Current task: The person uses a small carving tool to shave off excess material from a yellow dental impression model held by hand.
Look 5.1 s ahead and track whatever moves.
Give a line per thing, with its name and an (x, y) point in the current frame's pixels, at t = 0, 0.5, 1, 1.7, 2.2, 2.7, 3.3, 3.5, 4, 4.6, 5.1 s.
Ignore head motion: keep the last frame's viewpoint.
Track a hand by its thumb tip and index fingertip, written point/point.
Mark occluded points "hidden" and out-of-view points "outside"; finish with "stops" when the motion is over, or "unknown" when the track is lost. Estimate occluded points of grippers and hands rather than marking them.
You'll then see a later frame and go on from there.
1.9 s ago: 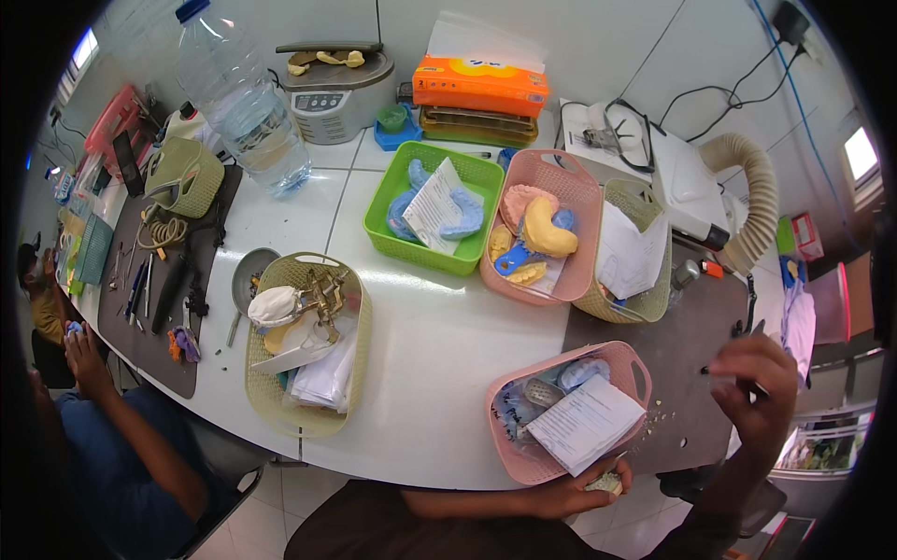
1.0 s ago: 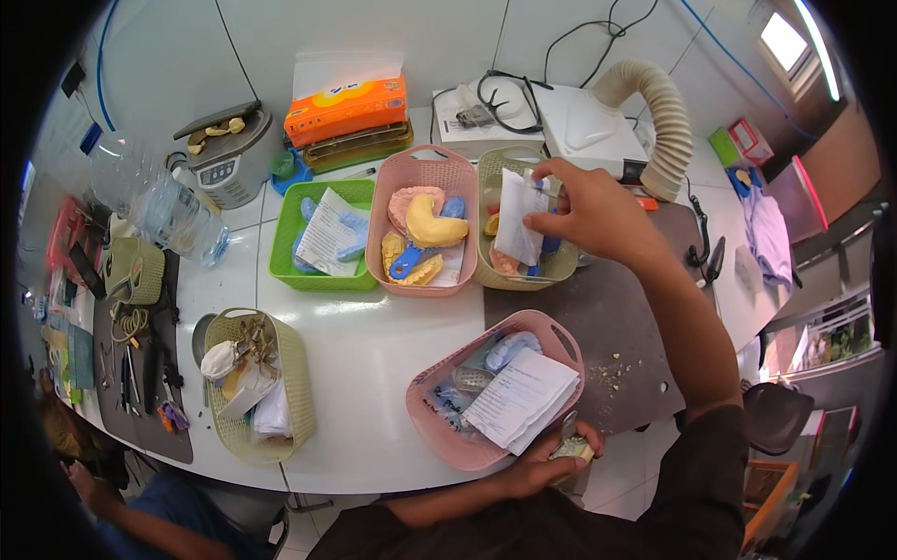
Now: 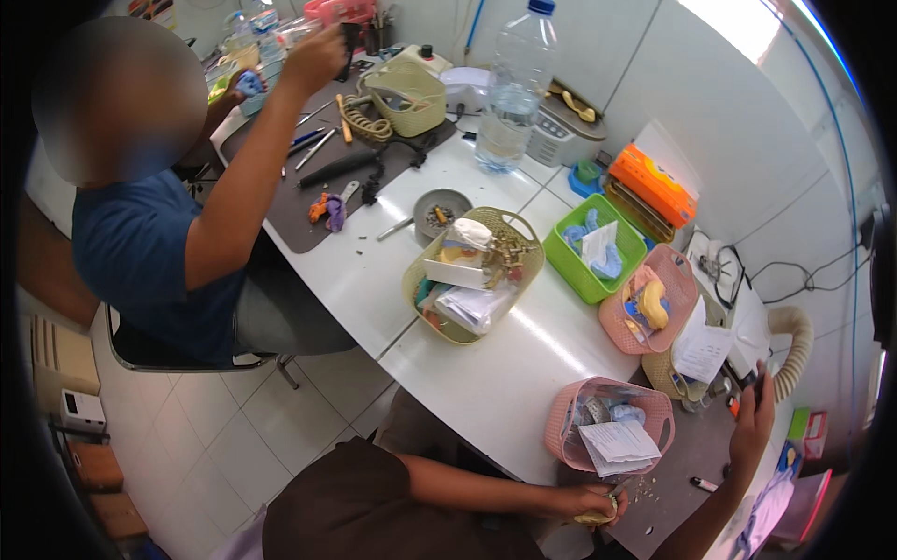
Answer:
yellow dental model in metal impression tray: (598, 512) (619, 504) (641, 488) (636, 477) (636, 492) (636, 497) (640, 487) (640, 491) (642, 499) (634, 499) (631, 497)
small metal carving tool: (758, 388) (670, 522) (633, 523) (626, 510) (626, 514) (623, 505) (623, 523) (624, 520) (626, 523) (622, 520) (620, 515)
left hand: (610, 518)/(620, 516) (627, 512)/(637, 497) (649, 483)/(655, 475) (640, 458)/(651, 462) (639, 483)/(656, 473) (634, 499)/(654, 479) (641, 482)/(655, 463) (637, 498)/(656, 467) (642, 500)/(659, 477) (628, 508)/(645, 486) (622, 506)/(642, 489)
right hand: (748, 391)/(760, 366) (677, 520)/(689, 500) (619, 535)/(633, 525) (617, 524)/(631, 515) (616, 528)/(629, 519) (607, 518)/(623, 509) (614, 534)/(625, 529) (613, 533)/(625, 527) (614, 535)/(630, 529) (607, 539)/(621, 531) (607, 534)/(618, 527)

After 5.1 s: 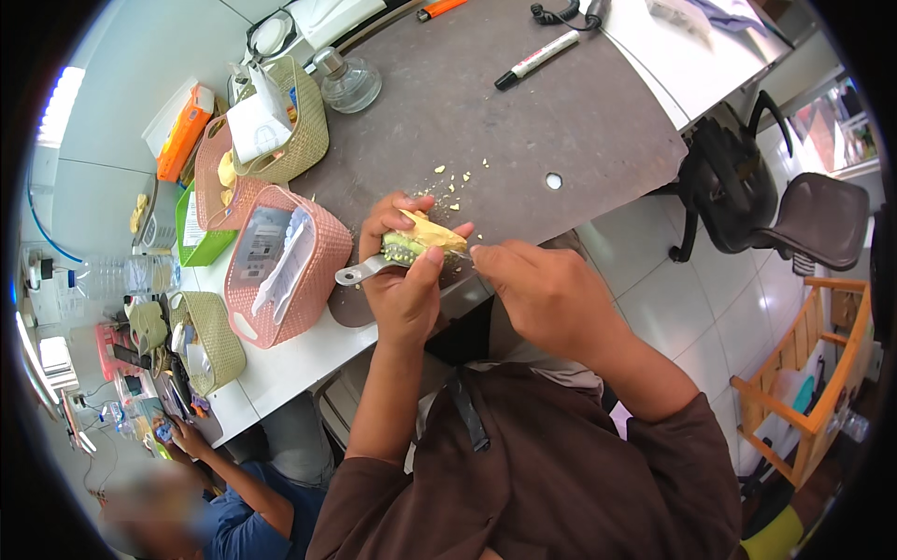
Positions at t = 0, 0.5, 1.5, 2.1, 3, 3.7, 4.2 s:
small metal carving tool: (464, 255) (462, 253) (458, 253) (495, 245) (457, 247) (450, 250) (450, 249)
right hand: (500, 279)/(485, 265) (484, 270)/(476, 260) (468, 265)/(475, 255) (505, 264)/(512, 260) (485, 263)/(478, 255) (485, 260)/(470, 254) (483, 259)/(470, 253)

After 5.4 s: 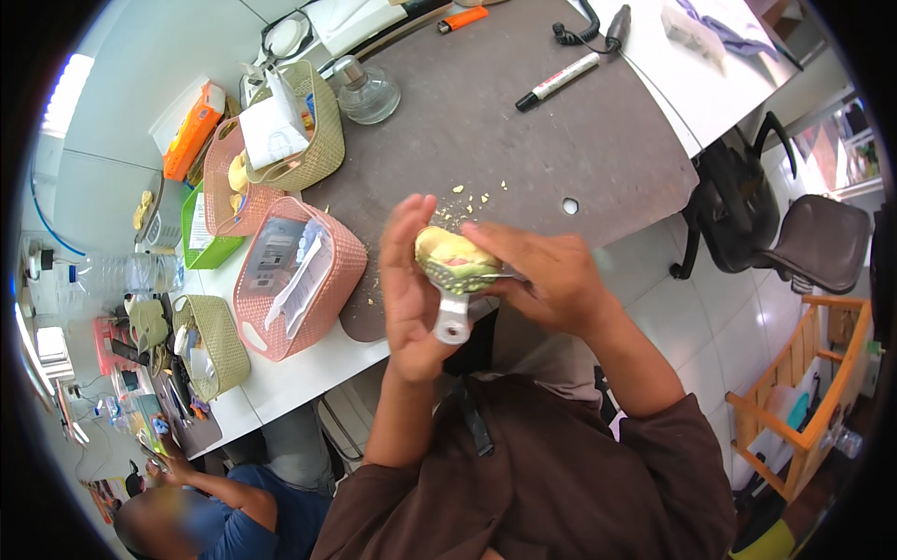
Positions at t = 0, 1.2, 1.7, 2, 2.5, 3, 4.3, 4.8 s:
yellow dental model in metal impression tray: (454, 260) (411, 237) stops
small metal carving tool: (505, 274) (450, 251) (455, 251) (451, 251) (451, 246) (445, 243) stops
left hand: (465, 320)/(403, 209) (377, 229)/(383, 201) (414, 231)/(391, 200) (410, 235)/(387, 200) (408, 234)/(385, 201) (387, 234)/(376, 202) (401, 231)/(376, 201) (412, 233)/(379, 202)
right hand: (483, 283)/(464, 233) (485, 270)/(463, 245) (482, 269)/(471, 255) (475, 261)/(469, 257) (473, 259)/(468, 257) (475, 253)/(467, 249) (475, 254)/(466, 245) (465, 252)/(474, 248)

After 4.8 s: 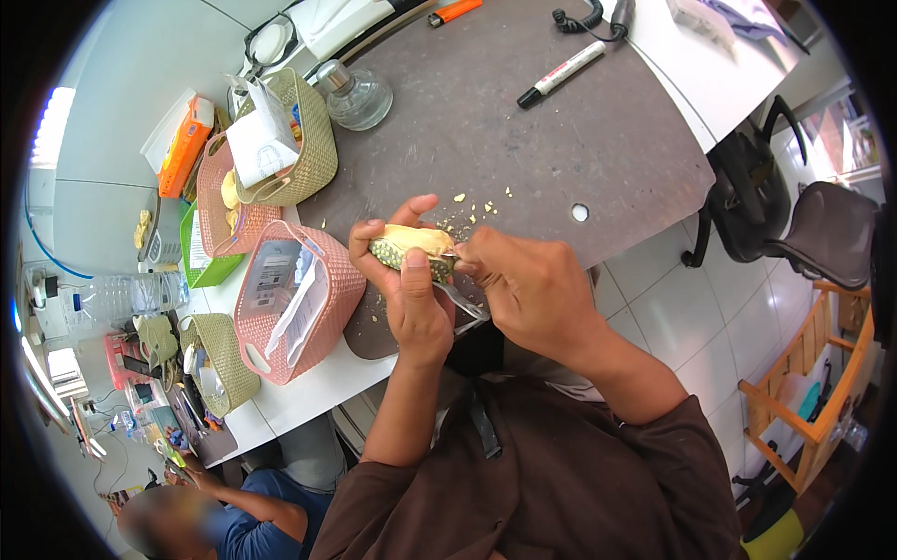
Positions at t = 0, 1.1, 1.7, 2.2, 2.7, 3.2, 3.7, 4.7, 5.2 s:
yellow dental model in metal impression tray: (413, 251) (410, 255) (405, 259) (407, 258) (398, 257) (401, 256) (398, 256) stops
left hand: (412, 250)/(375, 217) (399, 259)/(363, 230) (418, 259)/(373, 242) (421, 259)/(372, 239) (399, 256)/(356, 232) (393, 256)/(356, 230) (384, 256)/(355, 226) (392, 253)/(356, 224) (380, 252)/(353, 223)
right hand: (469, 266)/(478, 263) (488, 278)/(471, 265) (472, 287)/(456, 268) (473, 280)/(464, 265) (479, 282)/(475, 274) (481, 278)/(459, 265) (483, 280)/(464, 264) (467, 267)/(454, 258) (464, 263)/(454, 253)

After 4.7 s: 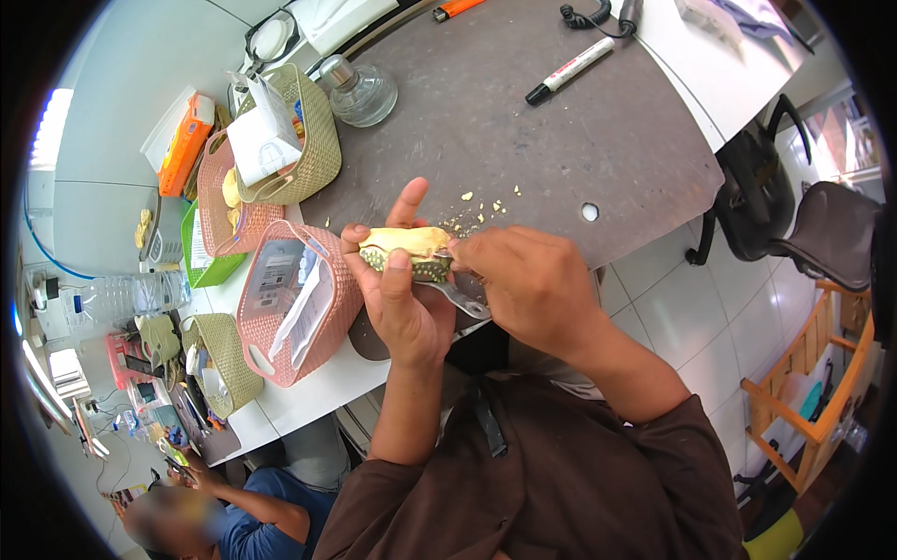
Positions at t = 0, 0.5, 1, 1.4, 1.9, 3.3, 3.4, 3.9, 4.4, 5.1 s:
yellow dental model in metal impression tray: (406, 253) (402, 251) (402, 256) (405, 256) (408, 252) (412, 249) (400, 246) (422, 246) (424, 246) (409, 245)
small metal carving tool: (444, 253) (437, 253) (443, 271) (446, 264) (448, 247) (457, 258) (472, 256) (455, 266) (458, 258) (440, 258)
left hand: (399, 254)/(361, 224) (386, 253)/(357, 223) (355, 253)/(358, 227) (365, 258)/(360, 223) (383, 252)/(357, 222) (364, 243)/(351, 219) (357, 242)/(348, 216) (376, 243)/(379, 204) (404, 252)/(382, 207) (379, 254)/(361, 213)
right hand: (475, 267)/(462, 258) (472, 263)/(462, 253) (480, 284)/(465, 269) (478, 285)/(460, 259) (471, 272)/(462, 252) (483, 275)/(479, 259) (492, 277)/(487, 259) (489, 285)/(469, 264) (496, 278)/(474, 260) (476, 271)/(475, 265)

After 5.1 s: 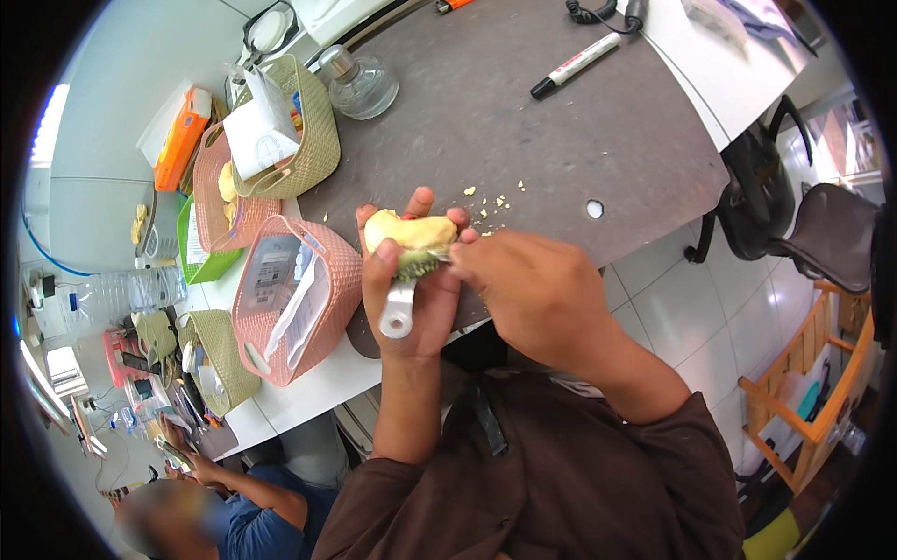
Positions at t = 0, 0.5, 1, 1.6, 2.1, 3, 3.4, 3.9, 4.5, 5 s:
yellow dental model in metal impression tray: (411, 241) (418, 242) (416, 241) (415, 237) (415, 239) (416, 243) (412, 242) (405, 241) (401, 242) (437, 247)
small metal carving tool: (443, 255) (448, 259) (448, 252) (452, 247) (455, 246) (449, 260) (449, 253) (441, 253) (445, 249) (507, 252)
left hand: (380, 250)/(362, 208) (403, 264)/(382, 203) (415, 260)/(382, 203) (418, 258)/(380, 197) (420, 260)/(379, 199) (418, 270)/(374, 201) (425, 260)/(374, 209) (427, 260)/(365, 211) (428, 259)/(359, 213) (483, 265)/(393, 199)
right hand: (480, 268)/(479, 262) (480, 277)/(468, 262) (480, 268)/(469, 256) (473, 258)/(468, 250) (465, 254)/(466, 232) (493, 284)/(459, 259) (482, 278)/(459, 252) (471, 271)/(449, 253) (462, 264)/(454, 246) (484, 283)/(472, 210)

